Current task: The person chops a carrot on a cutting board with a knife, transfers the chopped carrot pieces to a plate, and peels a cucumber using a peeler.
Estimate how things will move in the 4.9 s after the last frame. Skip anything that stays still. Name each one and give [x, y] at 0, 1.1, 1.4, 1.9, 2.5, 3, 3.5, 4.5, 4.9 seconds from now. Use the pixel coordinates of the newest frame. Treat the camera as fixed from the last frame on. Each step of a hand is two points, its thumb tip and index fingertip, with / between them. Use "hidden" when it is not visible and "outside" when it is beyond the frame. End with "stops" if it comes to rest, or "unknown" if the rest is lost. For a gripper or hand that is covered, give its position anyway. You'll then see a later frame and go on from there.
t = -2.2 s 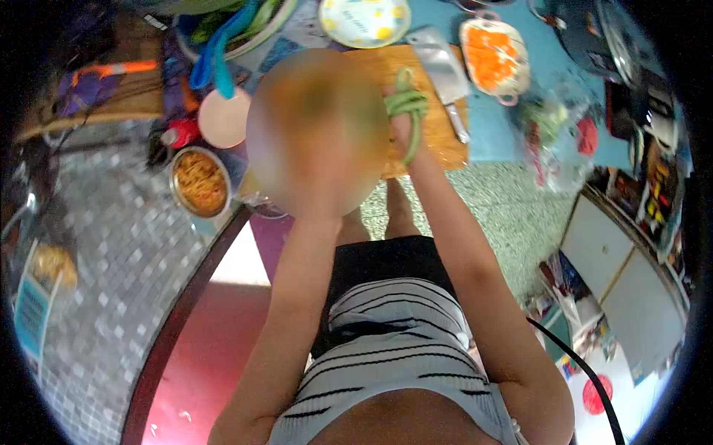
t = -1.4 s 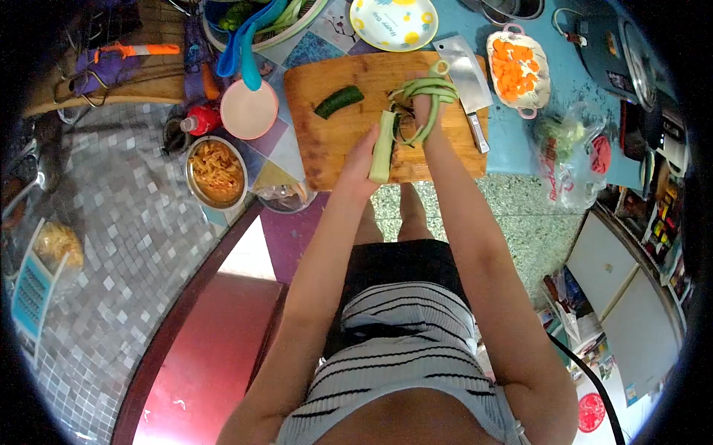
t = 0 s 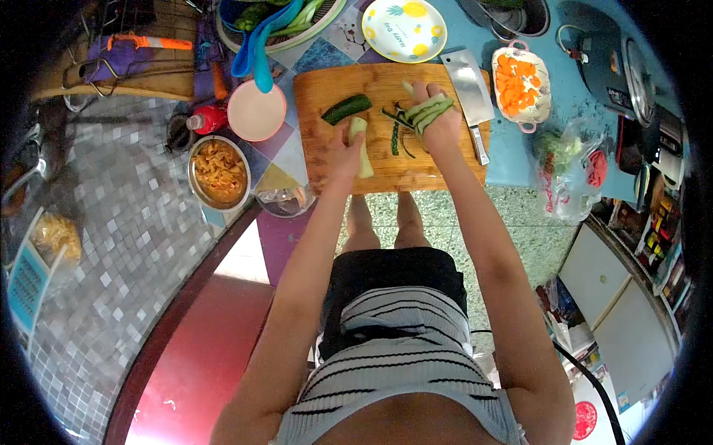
pale green peeler: [411, 93] [451, 98] [430, 90] [462, 91] stops
steel cleaver: [470, 93] [470, 93] [470, 93] [489, 98] [483, 117] [470, 123] [425, 112] [276, 225] [277, 229]
bunch of cucumber peels: [418, 116] [417, 118] [420, 124] [419, 127] [422, 127] [415, 126] [420, 117] [275, 218] [257, 203]
left hand: [361, 130]/[352, 124] [429, 131]/[416, 96] [421, 152]/[413, 114] [426, 148]/[426, 123] [433, 152]/[429, 127] [424, 132]/[407, 105] [437, 116]/[418, 100] [259, 204]/[263, 201] [256, 223]/[258, 215]
right hand: [420, 98]/[424, 88] [451, 114]/[462, 105] [453, 105]/[465, 87] [484, 144]/[496, 128] [491, 166]/[494, 155] [475, 165]/[474, 160] [440, 166]/[437, 167] [284, 231]/[285, 235] [282, 233]/[284, 239]

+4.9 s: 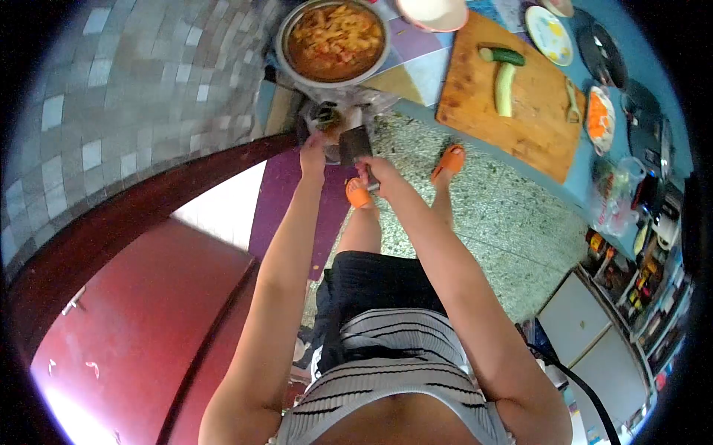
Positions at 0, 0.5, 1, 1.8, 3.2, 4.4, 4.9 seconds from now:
cucumber half: [502, 56] [502, 56] [504, 54] [520, 80] [520, 105] [501, 87] [504, 92]
pale green peeler: [573, 103] [573, 103] [571, 99] [534, 124] [541, 92] [522, 78] [513, 82]
steel cleaver: [356, 148] [547, 115] [552, 94] stops
bunch of cucumber peels: hidden hidden hidden hidden [538, 97] [520, 84] [510, 93]
left hand: [315, 138]/[317, 133] [477, 82]/[472, 66] [512, 62]/[502, 45] [532, 74]/[507, 75] [511, 81]/[523, 94] [496, 64]/[504, 77] [501, 68]/[505, 78]
right hand: [361, 156]/[359, 164] [547, 165]/[550, 154] [578, 112]/[586, 107] [546, 123]/[553, 118] [556, 75]/[556, 87] [530, 68]/[532, 76] [520, 67]/[522, 74]

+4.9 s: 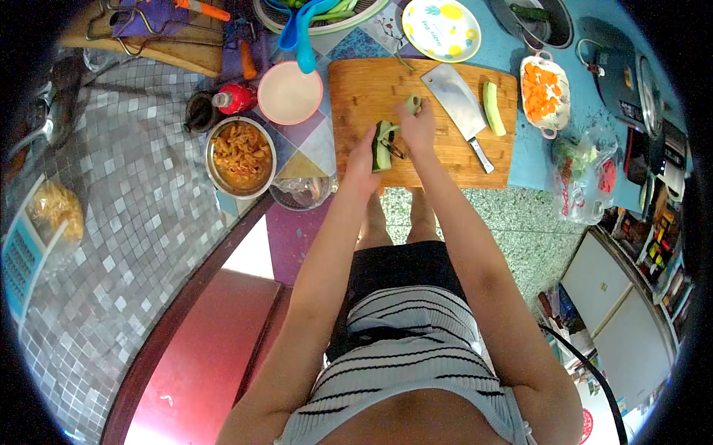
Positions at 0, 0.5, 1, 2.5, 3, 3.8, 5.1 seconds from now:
cucumber half: [382, 146] [366, 147] [370, 141] [380, 151] [379, 140] [378, 152] [381, 140]
pale green peeler: [413, 107] [407, 74] [412, 92] [418, 102] [412, 109] [427, 95] [418, 112]
bunch of cucumber peels: [392, 140] [415, 107] [427, 126] [406, 129] [402, 134] [409, 125] [408, 140]
left hand: [370, 125]/[383, 127] [352, 128]/[372, 133] [355, 123]/[372, 125] [368, 129]/[382, 130] [368, 121]/[382, 123] [368, 128]/[383, 133] [372, 120]/[383, 122]
right hand: [399, 104]/[410, 104] [399, 76]/[416, 65] [398, 96]/[415, 92] [401, 96]/[413, 102] [400, 105]/[402, 111] [415, 92]/[418, 99] [400, 107]/[403, 117]

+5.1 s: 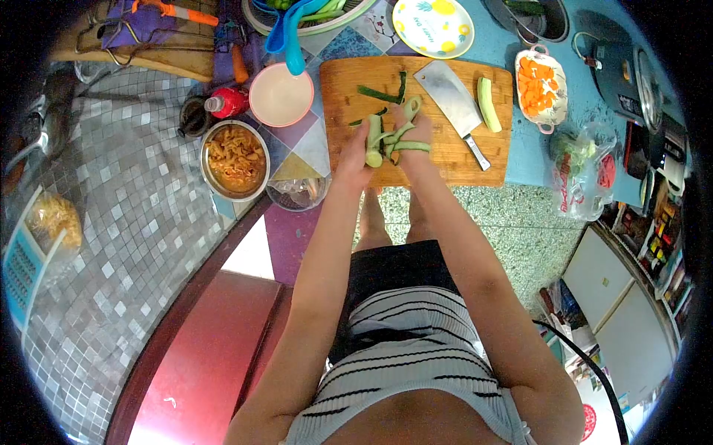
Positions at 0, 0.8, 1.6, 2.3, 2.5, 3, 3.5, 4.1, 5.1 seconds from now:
cucumber half: [373, 140] [373, 135] [381, 149] [374, 136] [379, 145] [375, 140] [378, 150] [370, 152] [389, 123]
pale green peeler: [411, 110] [415, 109] [422, 97] [411, 110] [415, 107] [422, 105] [416, 103] [406, 101] [416, 119]
bunch of cucumber peels: [401, 139] [403, 137] [408, 122] [399, 137] [404, 130] [409, 127] [403, 124] [400, 132] [411, 136]
left hand: [363, 120]/[375, 121] [361, 116]/[372, 117] [373, 121]/[382, 120] [363, 117]/[374, 117] [368, 118]/[377, 118] [364, 121]/[376, 123] [367, 126]/[376, 127] [359, 130]/[376, 136] [413, 127]/[389, 118]
right hand: [392, 106]/[396, 116] [396, 104]/[401, 112] [406, 90]/[408, 101] [392, 105]/[395, 113] [398, 98]/[401, 108] [405, 96]/[405, 107] [396, 98]/[401, 108] [407, 106]/[418, 95] [419, 135]/[427, 122]

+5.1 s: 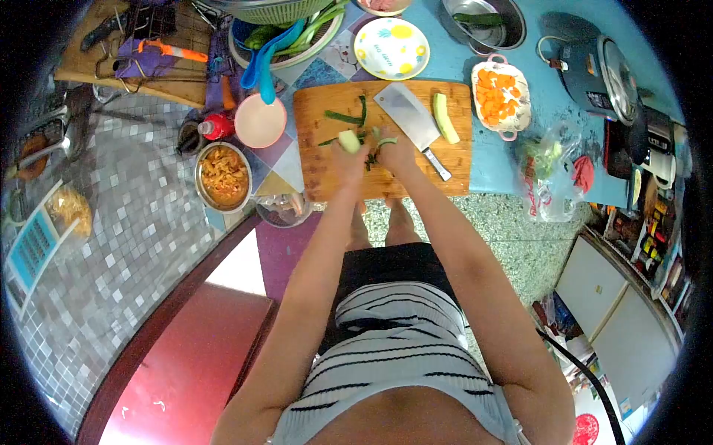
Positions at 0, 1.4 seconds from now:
cucumber half: [349, 141] [429, 104]
pale green peeler: [375, 137] [393, 149]
bunch of cucumber peels: [372, 152] [362, 141]
left hand: [370, 144]/[350, 137] [371, 138]/[366, 121]
right hand: [380, 151]/[387, 139] [402, 157]/[409, 145]

